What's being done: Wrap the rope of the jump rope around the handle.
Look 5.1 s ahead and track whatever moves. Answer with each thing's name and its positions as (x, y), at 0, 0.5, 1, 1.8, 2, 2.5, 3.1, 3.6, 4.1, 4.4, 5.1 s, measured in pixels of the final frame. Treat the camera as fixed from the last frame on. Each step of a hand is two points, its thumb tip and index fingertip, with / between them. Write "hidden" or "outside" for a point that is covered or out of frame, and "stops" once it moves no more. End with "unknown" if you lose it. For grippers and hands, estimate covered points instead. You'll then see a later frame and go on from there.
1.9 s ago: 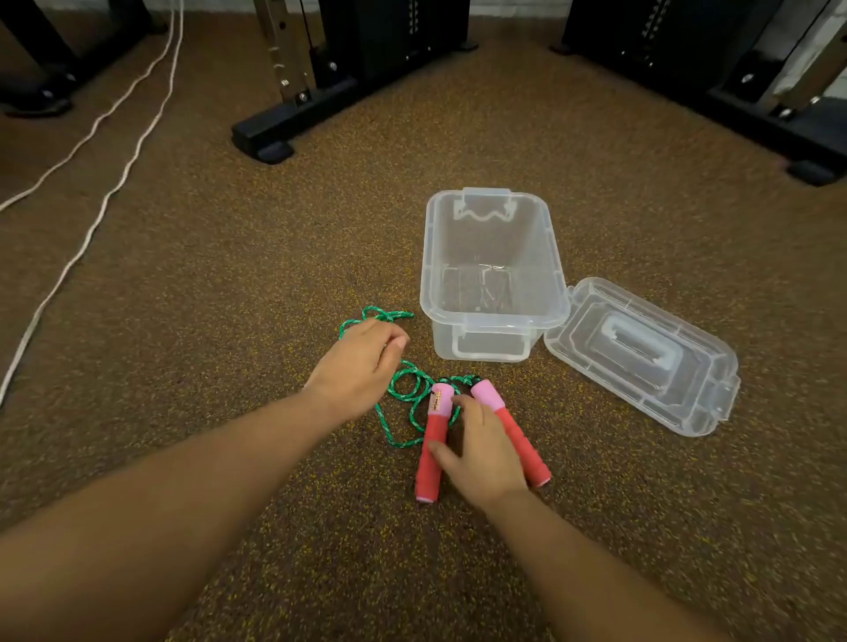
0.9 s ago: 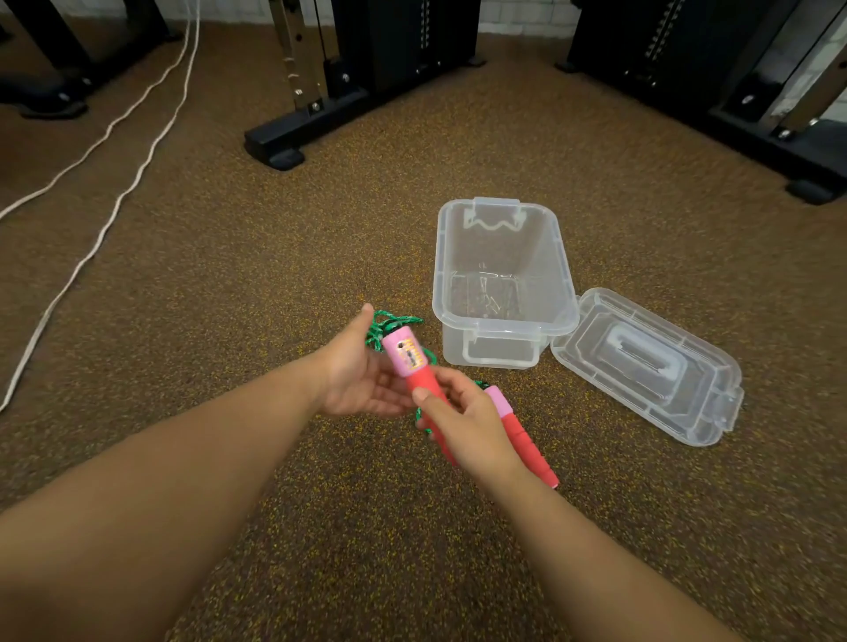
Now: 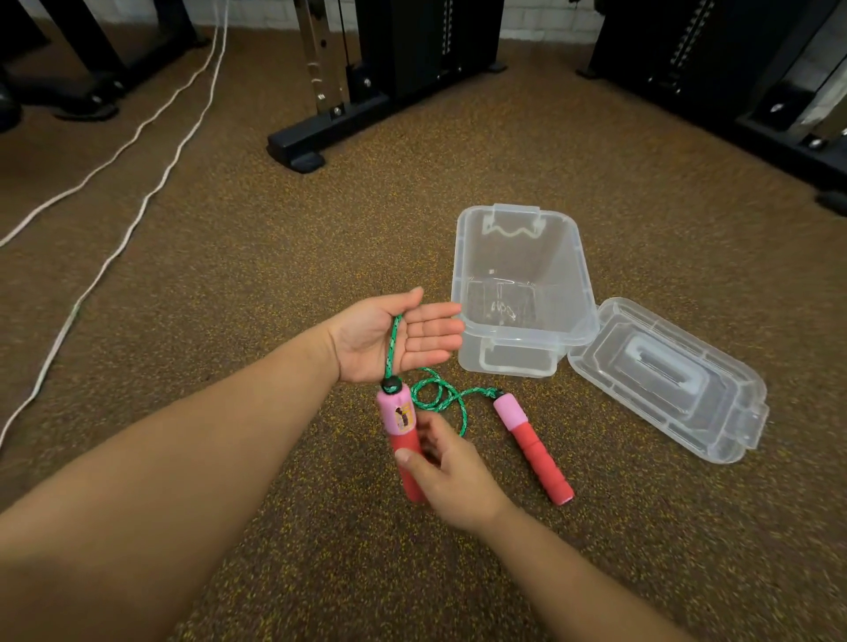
green jump rope with red and pink handles: (404, 404) (382, 412) (411, 381) (398, 391) (413, 411) (410, 390) (405, 365) (392, 331) (391, 355) (390, 338) (388, 332)
left hand: (421, 295)/(460, 318) (454, 333)/(480, 373) (421, 267)/(466, 289) (399, 256)/(433, 351) (409, 269)/(445, 390) (449, 292)/(472, 328) (399, 237)/(435, 261) (394, 242)/(447, 342) (445, 313)/(456, 360) (402, 224)/(440, 249) (378, 214)/(445, 309)
right hand: (395, 453)/(398, 417) (440, 379)/(435, 321) (449, 377)/(445, 394) (408, 336)/(402, 357) (433, 293)/(430, 309) (458, 331)/(449, 362) (411, 356)/(424, 384) (430, 272)/(428, 301) (454, 272)/(448, 302) (440, 332)/(431, 363) (410, 303)/(408, 319)

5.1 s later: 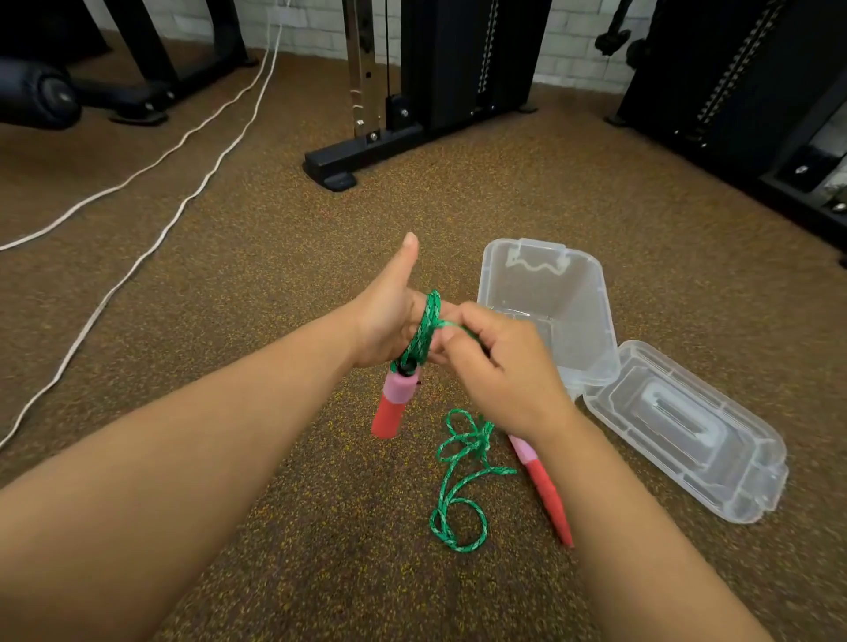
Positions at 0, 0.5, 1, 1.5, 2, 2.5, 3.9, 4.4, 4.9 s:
green jump rope with red and pink handles: (417, 355) (422, 368) (423, 343) (433, 329) (434, 354) (418, 354) (419, 352) (406, 305) (419, 318)
left hand: (418, 241)/(475, 339) (480, 290)/(494, 392) (452, 255)/(480, 274) (415, 221)/(465, 288) (438, 242)/(486, 371) (469, 291)/(501, 329) (474, 316)/(483, 371) (417, 220)/(450, 239) (441, 235)/(465, 296)
right hand: (444, 330)/(440, 345) (486, 289)/(482, 318) (464, 354)/(454, 383) (439, 345)/(438, 372) (476, 284)/(484, 320) (480, 321)/(460, 353) (486, 294)/(476, 334) (439, 357)/(420, 374) (451, 318)/(438, 342)

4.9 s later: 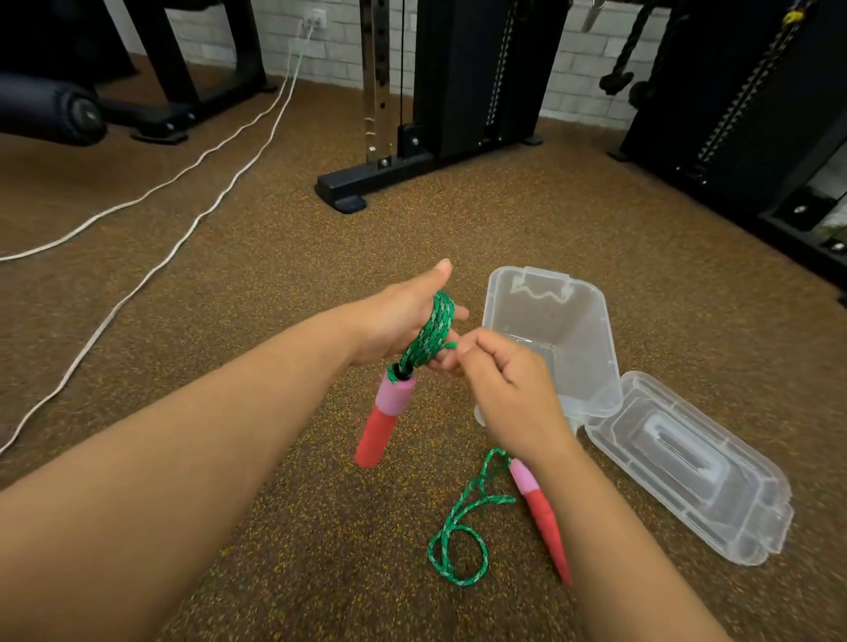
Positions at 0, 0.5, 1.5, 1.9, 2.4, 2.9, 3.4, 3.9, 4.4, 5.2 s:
green jump rope with red and pink handles: (426, 344) (430, 369) (424, 337) (425, 365) (425, 361) (430, 321) (431, 370) (428, 346) (417, 326) (423, 346)
left hand: (450, 264)/(471, 323) (474, 332)/(460, 361) (444, 244)/(462, 337) (458, 265)/(476, 393) (462, 282)/(494, 320) (418, 229)/(453, 293) (479, 286)/(483, 403) (455, 282)/(477, 319) (431, 248)/(461, 278) (452, 271)/(476, 310)
right hand: (458, 346)/(444, 369) (499, 318)/(491, 361) (406, 360)/(405, 394) (494, 314)/(489, 354) (477, 369)/(460, 402) (427, 366)/(419, 405) (500, 313)/(487, 348) (477, 352)/(441, 375) (499, 394)/(476, 403) (446, 368)/(424, 369)

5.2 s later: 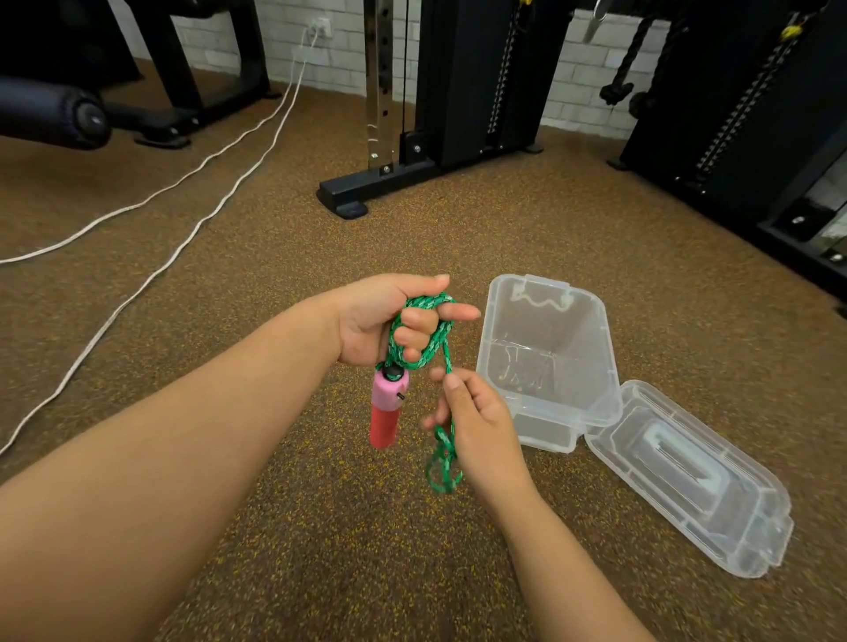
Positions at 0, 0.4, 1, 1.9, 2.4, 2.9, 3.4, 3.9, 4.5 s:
green jump rope with red and pink handles: (423, 355) (411, 334) (450, 357) (448, 383) (445, 355) (450, 371) (425, 334) (434, 370) (442, 343)
left hand: (454, 280)/(477, 319) (430, 258)/(444, 292) (481, 315)/(441, 366) (479, 331)/(437, 366) (471, 274)/(429, 317) (481, 283)/(444, 330) (413, 232)/(456, 308) (455, 268)/(476, 400) (458, 258)/(474, 287)
right hand: (446, 377)/(424, 377) (387, 415)/(391, 406) (522, 322)/(517, 324) (565, 323)/(554, 321) (505, 390)/(504, 376) (457, 370)/(442, 379) (400, 407)/(392, 434) (499, 318)/(485, 349) (482, 364)/(458, 389)

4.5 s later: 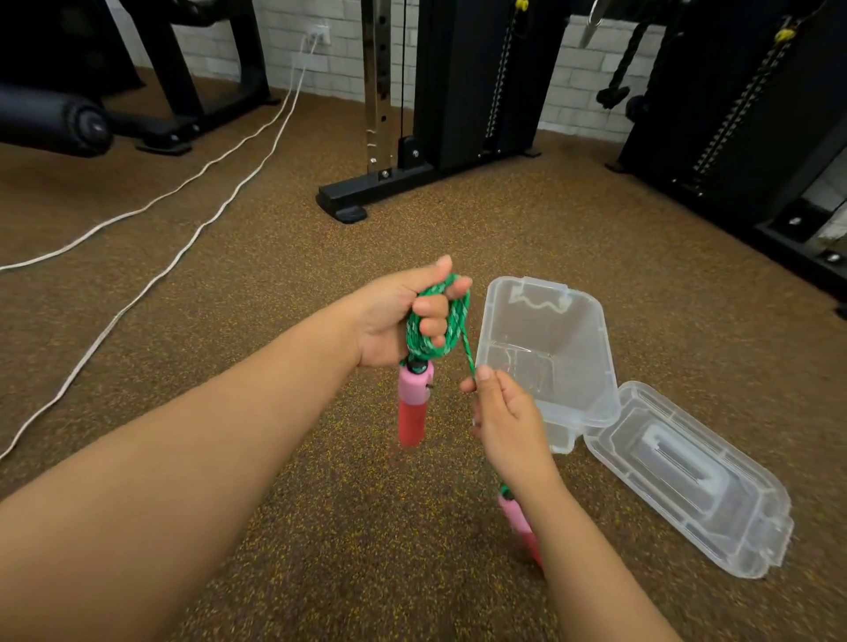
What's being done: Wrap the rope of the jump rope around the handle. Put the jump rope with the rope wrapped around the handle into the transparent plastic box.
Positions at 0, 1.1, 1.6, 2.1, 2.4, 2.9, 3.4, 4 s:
green jump rope with red and pink handles: (439, 344) (454, 372) (448, 396) (459, 379) (487, 375) (503, 343) (491, 336) (562, 342)
transparent plastic box: (545, 363) (545, 363) (545, 363) (545, 363) (545, 363) (545, 363) (545, 366) (534, 449)
left hand: (455, 260)/(470, 289) (507, 283)/(461, 356) (476, 376)/(465, 376) (459, 347)/(474, 337) (486, 326)/(499, 322) (489, 302)/(512, 297) (470, 294)/(499, 287) (547, 285)/(571, 281)
right hand: (479, 365)/(455, 391) (480, 342)/(461, 327) (454, 374)/(442, 364) (478, 358)/(476, 351) (502, 357)/(499, 347) (617, 353)/(618, 341) (606, 413)/(598, 393) (610, 506)/(595, 462)

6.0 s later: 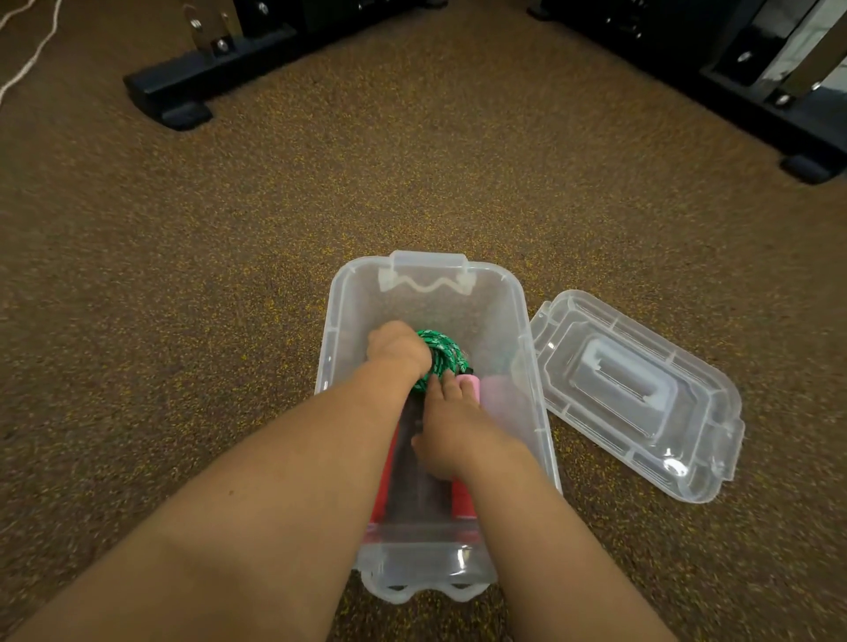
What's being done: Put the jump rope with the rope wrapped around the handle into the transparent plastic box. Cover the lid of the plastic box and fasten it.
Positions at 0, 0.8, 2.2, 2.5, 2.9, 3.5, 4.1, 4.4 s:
green jump rope with red and pink handles: (435, 371) (451, 408) stops
transparent plastic lid with handle: (633, 393) (633, 393) (686, 386) (785, 363) (742, 390) (671, 400) (451, 394) (436, 401)
left hand: (411, 350)/(402, 349) (484, 285)/(494, 281) (663, 435)/(705, 401) (777, 386)/(789, 350) (745, 352)/(759, 320) (625, 335)/(603, 322) (363, 345)/(354, 339) (334, 374)/(356, 358)
right hand: (419, 425)/(436, 367) (542, 332)/(506, 292) (793, 489)/(771, 473) outside (775, 443)/(764, 406) (766, 388)/(746, 375) (518, 357)/(558, 345) (491, 375)/(528, 368)

